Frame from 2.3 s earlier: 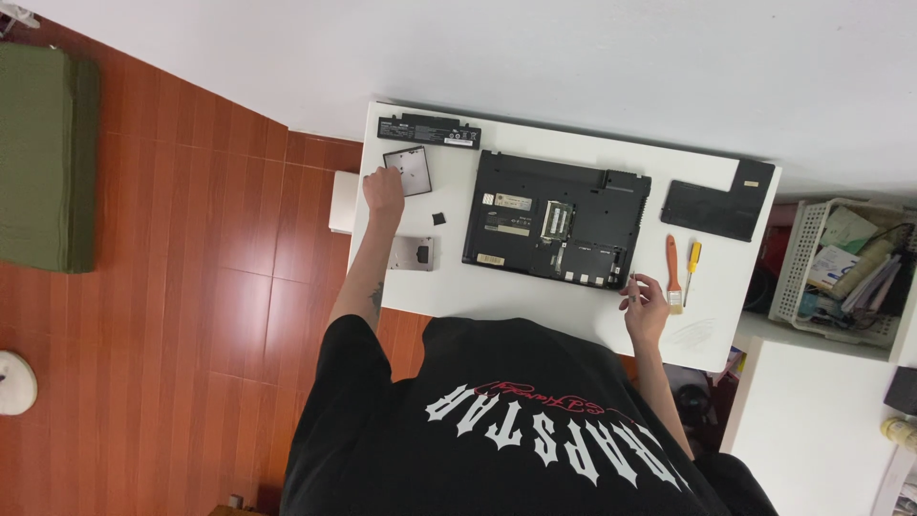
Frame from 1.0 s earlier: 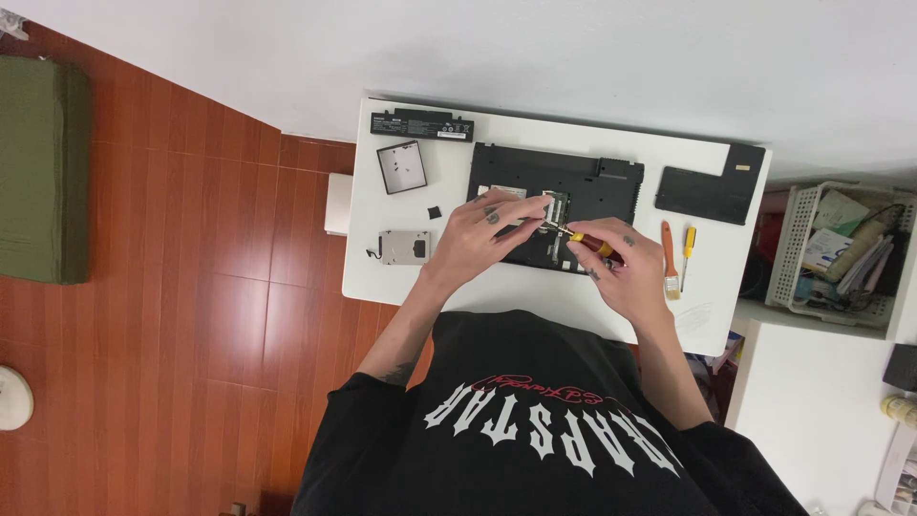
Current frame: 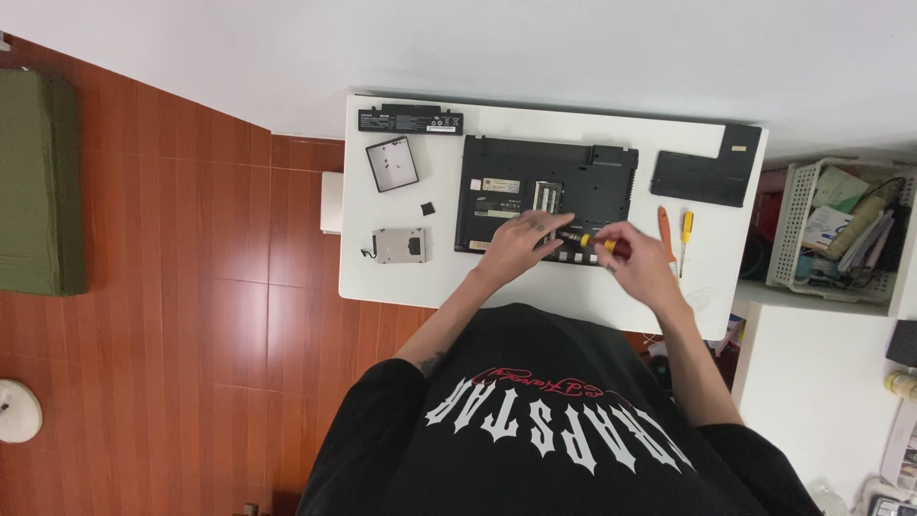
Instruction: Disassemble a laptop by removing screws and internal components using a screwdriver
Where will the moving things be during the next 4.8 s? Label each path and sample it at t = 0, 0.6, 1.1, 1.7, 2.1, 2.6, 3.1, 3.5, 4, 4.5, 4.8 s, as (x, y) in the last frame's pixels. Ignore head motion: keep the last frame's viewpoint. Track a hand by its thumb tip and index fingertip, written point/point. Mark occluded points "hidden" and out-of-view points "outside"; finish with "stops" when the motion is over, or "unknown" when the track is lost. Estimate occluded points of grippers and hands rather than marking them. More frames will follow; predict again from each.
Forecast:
red and yellow screwdriver: (599, 242) (618, 189) (608, 186) stops
left hand: (560, 238)/(571, 213) (470, 241)/(465, 216) (470, 247)/(463, 222) stops
right hand: (589, 254)/(595, 237) (619, 197)/(621, 188) (608, 193)/(611, 189) (613, 188)/(614, 185) (610, 186)/(612, 187) (606, 175)/(622, 163) (607, 190)/(616, 170) stops

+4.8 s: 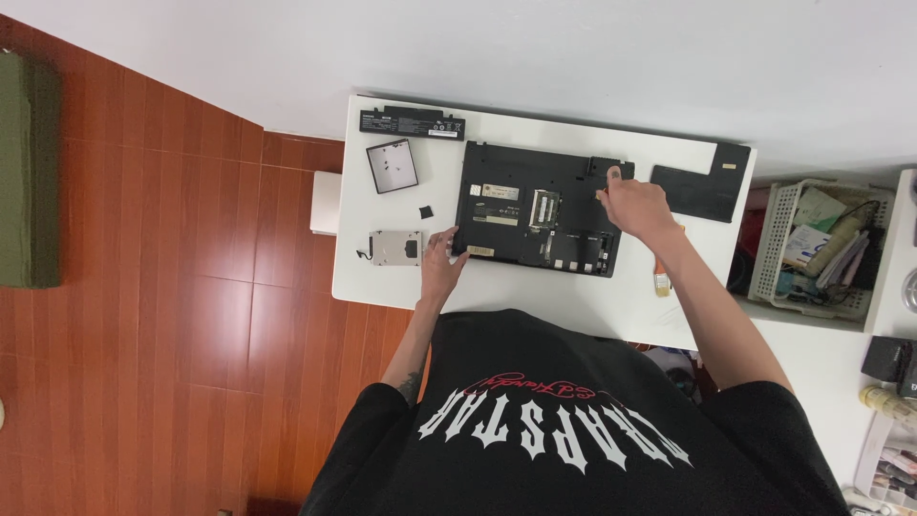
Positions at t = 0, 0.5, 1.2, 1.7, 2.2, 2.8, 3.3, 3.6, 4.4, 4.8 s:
red and yellow screwdriver: (605, 193) (608, 193) (608, 193) (620, 208) (596, 238) (635, 234) (605, 248) (604, 248) (619, 247) (619, 245)
left hand: (466, 254)/(455, 229) (466, 252)/(455, 227) (466, 253)/(455, 228) (521, 232)/(515, 212) (559, 241)/(565, 235) (510, 249)/(511, 241) (541, 254)/(542, 245) (564, 247)/(565, 233) (569, 241)/(565, 238) (558, 250)/(555, 234)
right hand: (606, 193)/(616, 181) (610, 193)/(623, 179) (607, 186)/(623, 190) (625, 198)/(636, 206) (607, 227)/(609, 233) (646, 230)/(646, 231) (610, 245)/(613, 242) (612, 245)/(614, 243) (628, 244)/(629, 243) (626, 244)/(627, 242)

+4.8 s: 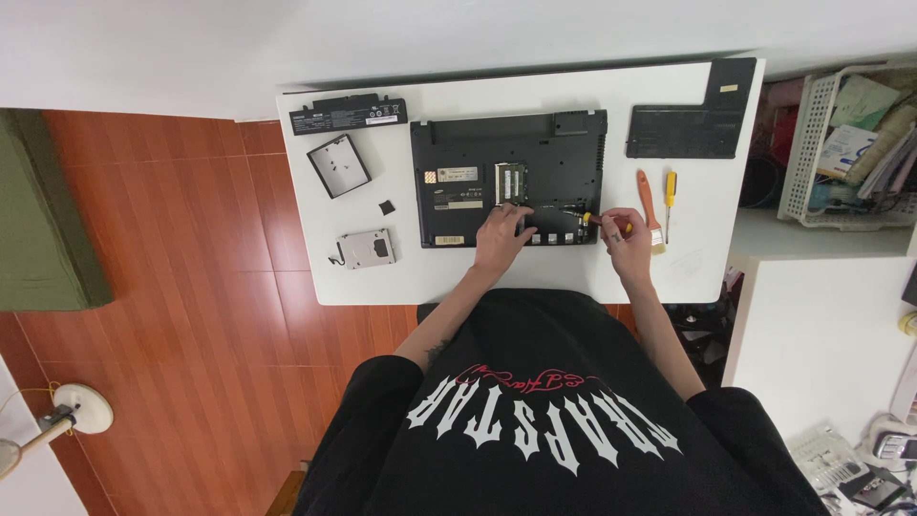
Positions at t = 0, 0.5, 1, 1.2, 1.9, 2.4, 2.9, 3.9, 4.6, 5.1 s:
red and yellow screwdriver: (596, 219) (600, 223) (613, 237) (606, 245) (581, 258) (562, 262) (585, 204) (576, 169) (574, 164) (585, 176)
left hand: (535, 228)/(529, 212) (509, 236)/(502, 221) (500, 230)/(501, 220) (495, 239)/(494, 229) (544, 253)/(550, 244) (535, 259)/(537, 251) (534, 222)/(531, 195) (427, 238)/(413, 225) (430, 234)/(417, 222) (474, 215)/(461, 203)
right hand: (604, 217)/(605, 214) (613, 221)/(610, 221) (630, 235)/(619, 238) (624, 239)/(609, 244) (595, 253)/(589, 254) (570, 270)/(570, 255) (586, 210)/(592, 197) (573, 176)/(577, 165) (573, 170)/(576, 161) (581, 178)/(588, 170)

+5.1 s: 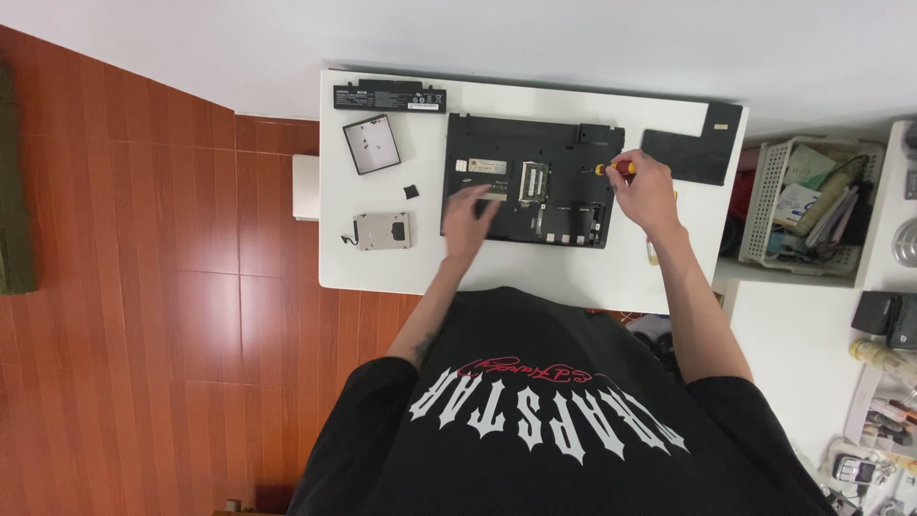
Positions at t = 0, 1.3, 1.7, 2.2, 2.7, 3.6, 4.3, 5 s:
red and yellow screwdriver: (612, 169) (597, 163) (590, 169) (540, 222) (547, 248) (558, 272) (564, 277) (561, 270)
left hand: (500, 202)/(488, 189) (474, 204)/(472, 200) (482, 206)/(479, 200) (506, 230)/(507, 222) (514, 254)/(516, 245) (525, 269)/(534, 254) (534, 270)/(540, 260) (532, 265)/(539, 251)
right hand: (609, 170)/(615, 165) (595, 165)/(598, 161) (590, 168)/(596, 165) (544, 220)/(544, 212) (553, 246)/(553, 240) (560, 278)/(563, 264) stops

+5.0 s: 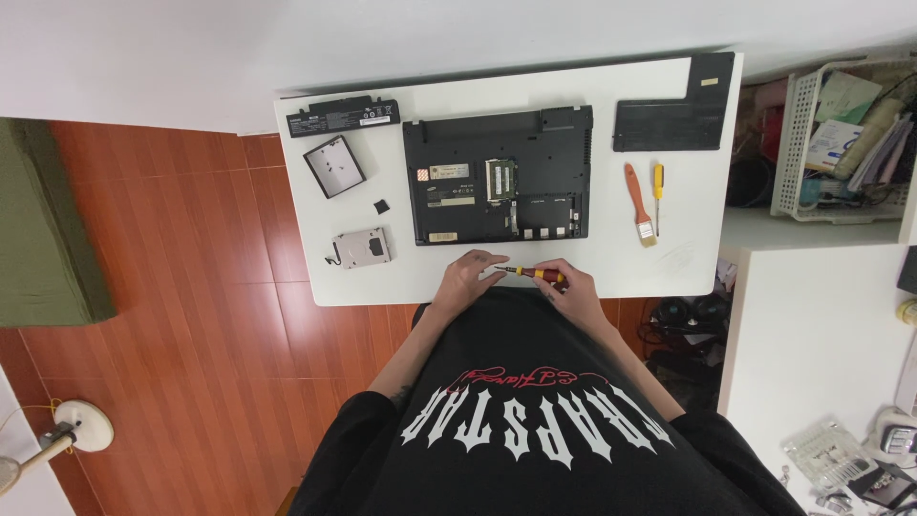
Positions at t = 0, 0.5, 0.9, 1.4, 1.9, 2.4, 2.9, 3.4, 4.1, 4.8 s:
red and yellow screwdriver: (533, 272) (533, 263) (530, 256) (534, 247) (582, 194) (569, 155) (536, 219) (532, 245) (570, 165) (560, 156)
left hand: (503, 271)/(507, 256) (496, 262)/(502, 255) (495, 254)/(499, 247) (498, 241)/(502, 235) (494, 248)/(495, 243) (487, 242)/(489, 234) (491, 223)/(492, 212) (489, 247)/(497, 237) (455, 222)/(445, 205) (424, 239)/(410, 225)
right hand: (535, 279)/(537, 265) (534, 269)/(535, 256) (532, 264)/(532, 250) (535, 255)/(537, 241) (582, 198)/(589, 191) (565, 159)/(570, 152) (539, 226)/(540, 210) (537, 251)/(533, 236) (571, 174)/(570, 160) (561, 165)/(561, 154)

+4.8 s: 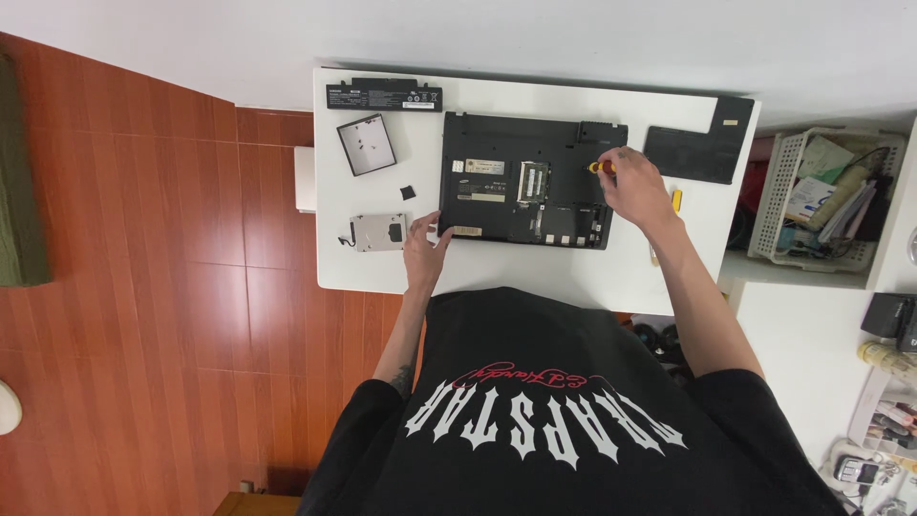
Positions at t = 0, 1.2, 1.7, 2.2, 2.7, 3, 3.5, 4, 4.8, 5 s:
right hand: (601, 174)/(602, 164) (596, 153)/(613, 150) (599, 168)/(604, 156) (600, 155)/(621, 151) (595, 168)/(604, 160) (596, 172)/(607, 160) (596, 160)/(616, 150) (600, 172)/(608, 149) (599, 177)/(607, 163) (593, 162)/(613, 151)

